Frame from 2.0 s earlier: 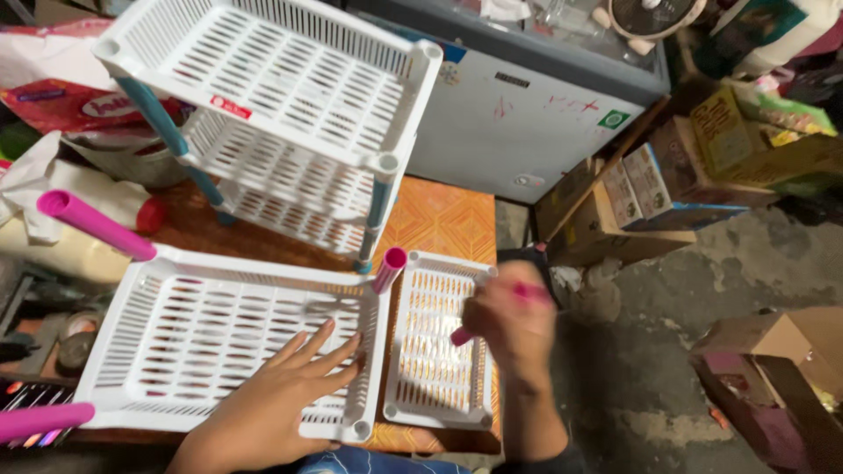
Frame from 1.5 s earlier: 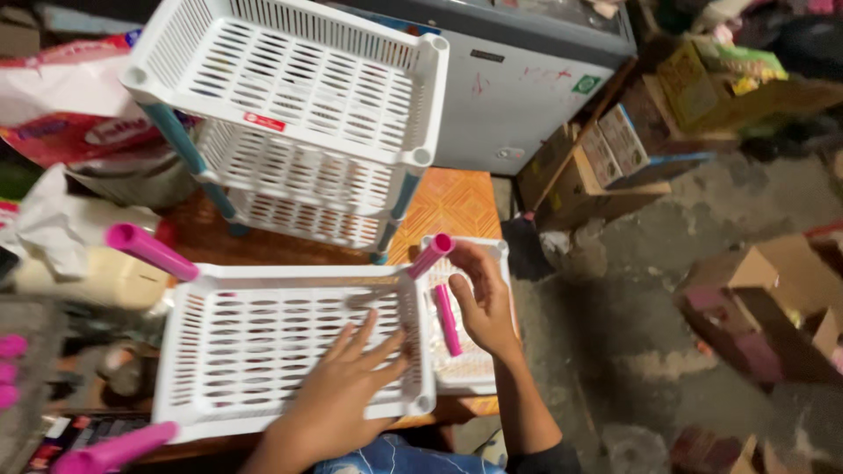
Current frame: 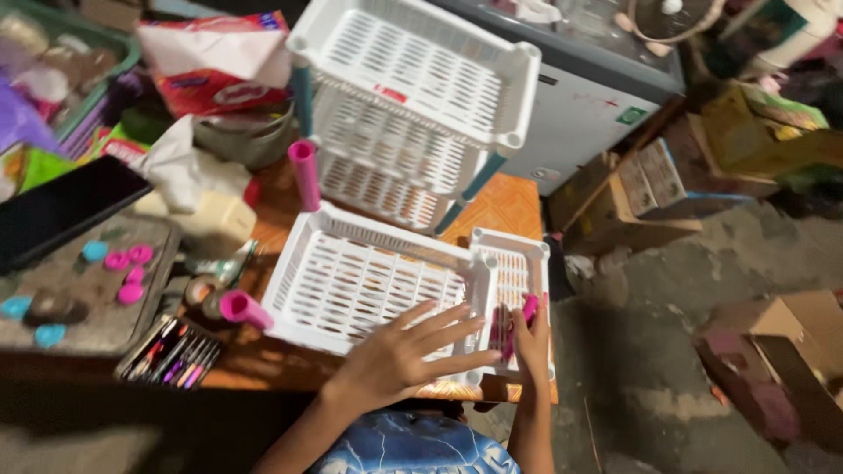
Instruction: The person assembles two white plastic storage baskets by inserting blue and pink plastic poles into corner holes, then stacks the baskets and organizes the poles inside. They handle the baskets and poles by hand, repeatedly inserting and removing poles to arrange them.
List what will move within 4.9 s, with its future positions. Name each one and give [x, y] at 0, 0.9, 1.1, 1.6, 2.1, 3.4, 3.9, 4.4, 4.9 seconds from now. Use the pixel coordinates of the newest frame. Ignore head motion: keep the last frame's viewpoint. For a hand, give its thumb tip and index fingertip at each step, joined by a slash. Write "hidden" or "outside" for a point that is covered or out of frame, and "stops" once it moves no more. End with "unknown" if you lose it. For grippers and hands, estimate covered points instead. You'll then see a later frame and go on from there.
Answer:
white slotted basket: [382, 292] [382, 292] [382, 292] [382, 292] [382, 292] [382, 292] [382, 292] [382, 292] [375, 275]
pink plastic pole: [520, 324] hidden hidden hidden hidden [488, 312] stops
pink plastic pole: [306, 175] [306, 175] [276, 162] [323, 113] [508, 295] hidden hidden hidden hidden
pink plastic pole: [245, 311] [245, 311] [245, 311] [245, 311] [245, 311] [436, 215] [509, 328] [507, 324] [503, 318]
left hand: [442, 369]/[491, 345] [416, 364]/[396, 326] [410, 353]/[387, 330] [410, 352]/[382, 334] [409, 353]/[381, 331] [396, 354]/[387, 317] outside outside [279, 334]/[269, 313]
right hand: [514, 308]/[521, 294] [327, 188]/[322, 148] [245, 149]/[253, 142] [368, 14]/[382, 72] [505, 260]/[508, 259] [445, 190]/[456, 219] [524, 297]/[529, 286] [497, 298]/[496, 278] [475, 306]/[474, 282]

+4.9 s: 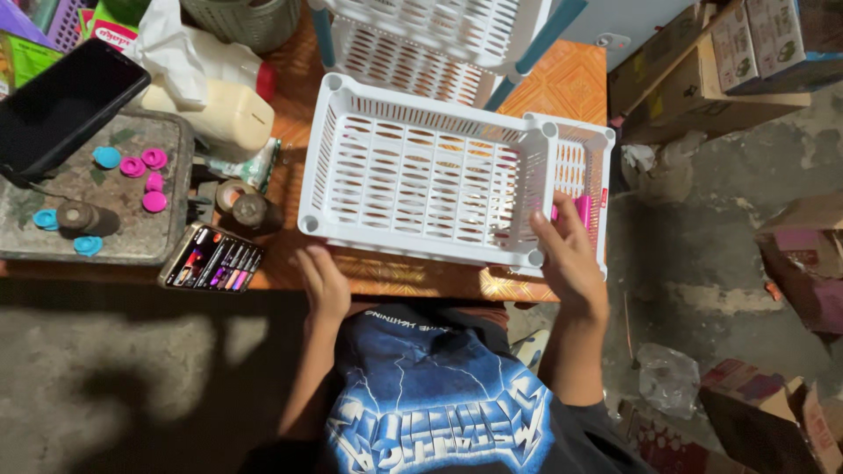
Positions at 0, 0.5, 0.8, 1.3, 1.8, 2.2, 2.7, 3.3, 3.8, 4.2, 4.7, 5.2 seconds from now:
white slotted basket: [424, 178] [464, 162] [479, 171] [494, 181] [503, 179] [509, 189] [503, 187] [487, 184] [490, 181] [492, 186] [482, 242] [482, 238]
white slotted basket: hidden [325, 148] [338, 152] [371, 160] [372, 163] [372, 167] [364, 165] [345, 155] [345, 141] [345, 149] [350, 160] [352, 154]
pink plastic pole: hidden [416, 234] [453, 230] [482, 245] [478, 252] [478, 267] [470, 254] [421, 246] [418, 237] [422, 244] [388, 271] [383, 261]
pink plastic pole: hidden [403, 47] [430, 73] [459, 84] [464, 84] [468, 89] [455, 86] [441, 82] [447, 72] [445, 78] [468, 123] [470, 120]
pink plastic pole: hidden [446, 263] hidden hidden hidden [408, 243] hidden hidden hidden hidden hidden hidden
pink plastic pole: hidden [418, 161] [399, 176] [412, 159] [417, 154] [419, 147] [414, 151] [405, 163] [410, 159] [408, 167] [421, 188] [422, 187]
pink cone-shaped foot: hidden [256, 224] [304, 225] [361, 238] [354, 245] [350, 258] [347, 253] [302, 228] [295, 212] [297, 222] [275, 211] [277, 195]
pink cone-shaped foot: hidden [276, 49] [310, 56] [342, 65] [343, 65] [341, 68] [331, 67] [322, 55] [327, 41] [324, 49] [361, 60] [369, 53]
left hand: [318, 240]/[305, 216] [430, 254]/[428, 208] [468, 245]/[471, 209] [480, 266]/[486, 226] [473, 271]/[479, 238] [470, 281]/[475, 249] [471, 273]/[477, 237] [420, 290]/[407, 289] [357, 230]/[322, 212] [351, 231]/[322, 215] [347, 235]/[336, 239] [357, 218]/[340, 210]
right hand: [534, 217]/[534, 189] [479, 233]/[472, 217] [502, 256]/[507, 207] [498, 263]/[506, 240] [547, 258]/[545, 220] [505, 110]/[498, 75] [501, 110]/[497, 73] [478, 266]/[475, 242] [436, 262]/[438, 253] [436, 262]/[438, 254] [485, 214]/[492, 196] [455, 205]/[455, 186]

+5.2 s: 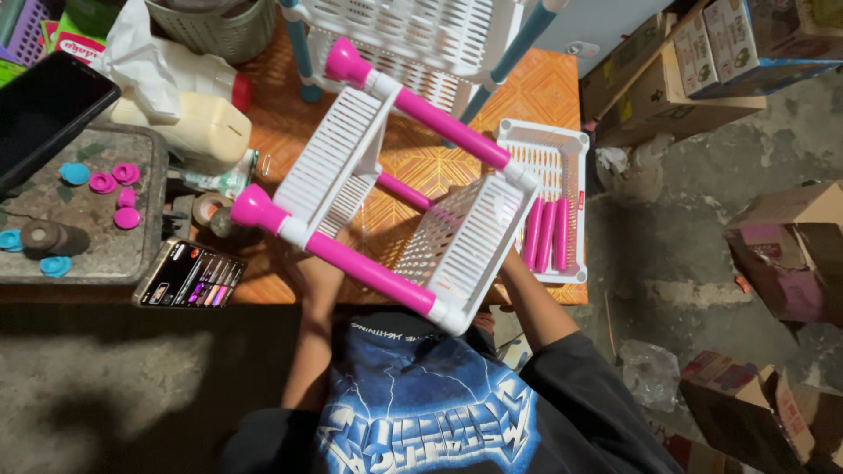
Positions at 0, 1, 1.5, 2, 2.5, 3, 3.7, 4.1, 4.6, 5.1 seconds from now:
white slotted basket: [468, 244] [519, 243] [734, 212] [696, 278] hidden hidden hidden hidden hidden hidden
white slotted basket: [335, 165] [321, 146] [325, 154] [325, 154] [325, 154] [325, 154] [325, 154] [327, 153] [340, 143] [327, 161]
white basket with red label: [545, 200] [545, 200] [545, 200] [563, 193] [583, 212] [578, 214] [558, 218] stops
pink plastic pole: [370, 273] [363, 256] [369, 260] [369, 260] [369, 260] [369, 260] [364, 260] [356, 257] [546, 207] [551, 243]
pink plastic pole: [452, 128] [436, 106] [437, 109] [437, 109] [437, 109] [437, 109] [437, 109] [437, 112] [454, 111] [447, 124]
pink plastic pole: hidden hidden [350, 259] [350, 259] [350, 259] [350, 259] [350, 259] [360, 272] [368, 262] [362, 257]
pink plastic pole: [406, 194] [394, 179] [396, 179] [396, 179] [396, 179] [396, 179] [396, 179] [396, 186] [405, 177] [403, 173]
pink cone-shaped foot: [258, 209] [245, 201] [243, 204] [243, 204] [243, 204] [243, 204] [243, 204] [252, 207] [259, 190] [246, 213]
pink cone-shaped foot: [348, 63] [325, 44] [326, 45] [326, 45] [326, 45] [326, 45] [326, 45] [329, 56] [349, 43] [338, 56]
left hand: [341, 228]/[324, 220] [341, 219]/[311, 207] [439, 274]/[424, 269] [512, 276]/[525, 270] [534, 291]/[555, 288] [541, 307]/[562, 288] [294, 275]/[256, 274] [319, 204]/[287, 201] [310, 192]/[294, 193] [296, 205]/[281, 218]
right hand: [440, 211]/[439, 192] [472, 221]/[466, 208] [673, 288]/[694, 279] [701, 336]/[701, 330] [597, 272]/[589, 260] [661, 290]/[644, 280] [442, 273]/[416, 256] [382, 258]/[363, 286] [539, 223]/[556, 226] [561, 201]/[558, 199]

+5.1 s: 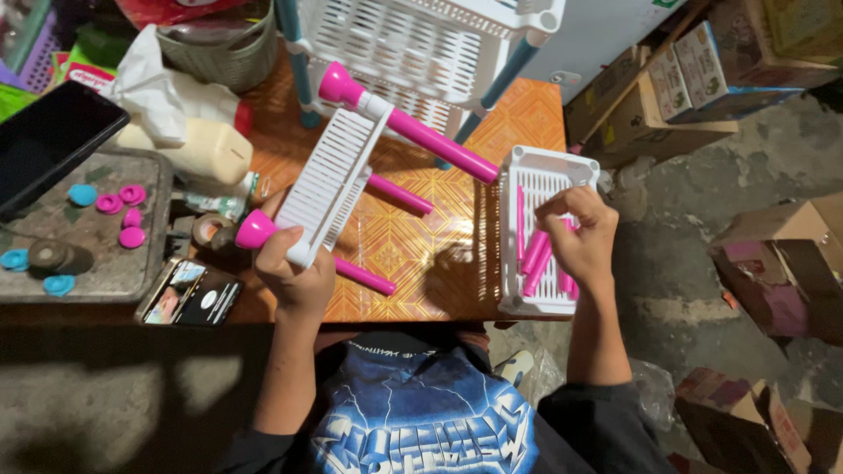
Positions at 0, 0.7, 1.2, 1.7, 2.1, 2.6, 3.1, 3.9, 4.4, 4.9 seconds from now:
white slotted basket: [329, 182] [329, 188] [363, 183] [343, 171] [344, 163] [333, 172] [368, 192] [371, 199] [371, 199] [339, 215]
pink plastic pole: [441, 145] [432, 152] [471, 162] [550, 219] [534, 237] stops
pink plastic pole: [362, 275] [360, 276] [370, 280] [369, 277] [365, 273] [364, 280] [406, 261] [438, 250] [436, 237] [421, 259]
pink plastic pole: [399, 194] [401, 197] [414, 206] [406, 197] [407, 194] [417, 213] [410, 239] [404, 234] [414, 242] [413, 253]
pink cone-shaped foot: [256, 230] [249, 237] [285, 221] [268, 215] [263, 207] [236, 181] [281, 218] [283, 222] [283, 222] [248, 214]
pink cone-shaped foot: [340, 87] [338, 93] [387, 97] [354, 81] [354, 78] [347, 75] [405, 116] [406, 119] [406, 119] [401, 131]
left hand: [302, 223]/[290, 233] [293, 229]/[281, 242] [334, 223]/[315, 230] [314, 215]/[301, 215] [307, 216]/[296, 213] [284, 198]/[266, 187] [340, 246]/[273, 220] [182, 279]/[161, 276] [298, 293]/[299, 303] [310, 248]/[301, 238]
right hand: [549, 213]/[546, 211] [443, 169]/[444, 181] [472, 177]/[489, 156] [550, 234]/[568, 229] [383, 283]/[382, 266] [361, 290]/[364, 281] [407, 271]/[398, 277] [437, 264]/[428, 265] [418, 258]/[435, 241] [408, 269]/[427, 263]

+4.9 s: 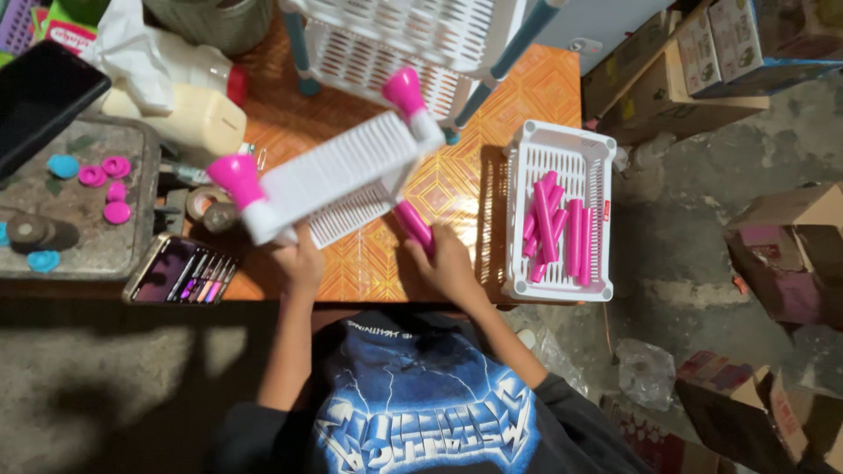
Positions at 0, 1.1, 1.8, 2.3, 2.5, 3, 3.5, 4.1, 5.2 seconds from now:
white slotted basket: [336, 182] [411, 268] [384, 203] [376, 217] stops
pink plastic pole: [421, 230] [577, 227] hidden hidden hidden hidden hidden hidden hidden
pink plastic pole: [412, 226] [577, 237] hidden hidden hidden hidden hidden hidden hidden
pink cone-shaped foot: [237, 178] [355, 359] [299, 257] [290, 252] stops
pink cone-shaped foot: [404, 92] [530, 243] [469, 247] [473, 238] [460, 252] [463, 245] hidden hidden hidden
pink cone-shaped foot: hidden [290, 212] [298, 149] [306, 140] [306, 140] [306, 140] [306, 140] [306, 140] hidden
pink cone-shaped foot: hidden [389, 155] [462, 150] [552, 155] stops
left hand: [305, 216]/[296, 205] [355, 249]/[351, 231] [382, 276]/[384, 234] [379, 270]/[383, 236] [424, 227]/[420, 186] [437, 220]/[431, 171] [436, 219]/[430, 174] [452, 235]/[450, 189] [322, 155]/[309, 150]
right hand: [407, 242]/[427, 237] [566, 236]/[591, 220] [471, 258]/[478, 239] [464, 255]/[480, 227] [444, 260]/[464, 241] [469, 258]/[463, 247] [457, 177]/[451, 166] [486, 195]/[473, 181] [360, 254]/[370, 203]

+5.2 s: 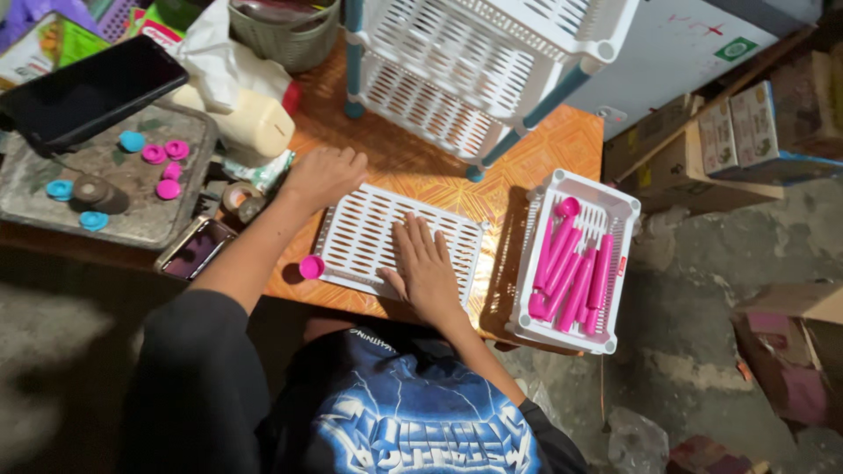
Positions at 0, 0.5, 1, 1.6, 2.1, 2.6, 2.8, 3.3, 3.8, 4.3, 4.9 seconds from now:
white slotted basket: [400, 246] [400, 246] [400, 246] [400, 246] [400, 246] [413, 240] [415, 240] [424, 209] [414, 240] [415, 249] [432, 246]
pink cone-shaped foot: [311, 267] [311, 267] [315, 273] [336, 272] [464, 281] hidden hidden hidden hidden hidden hidden
pink cone-shaped foot: hidden [349, 179] [354, 207] [361, 244] [485, 276] hidden hidden hidden hidden hidden hidden
left hand: [362, 177]/[352, 170] [370, 161]/[364, 182] [324, 280]/[319, 253] [369, 257]/[351, 236] [487, 293]/[492, 249] [363, 227]/[350, 196] [371, 228]/[353, 192] [342, 238]/[299, 190] [331, 220]/[318, 195] [364, 253]/[314, 206] [388, 234]/[357, 195]
right hand: [383, 270]/[400, 225] [383, 269]/[401, 224] [384, 270]/[402, 224] [395, 267]/[406, 232] [495, 253]/[468, 250] [611, 254]/[626, 249] [531, 266]/[539, 248] [494, 282]/[527, 250] [505, 328]/[502, 305] [606, 278]/[612, 276] [613, 306]/[603, 303]

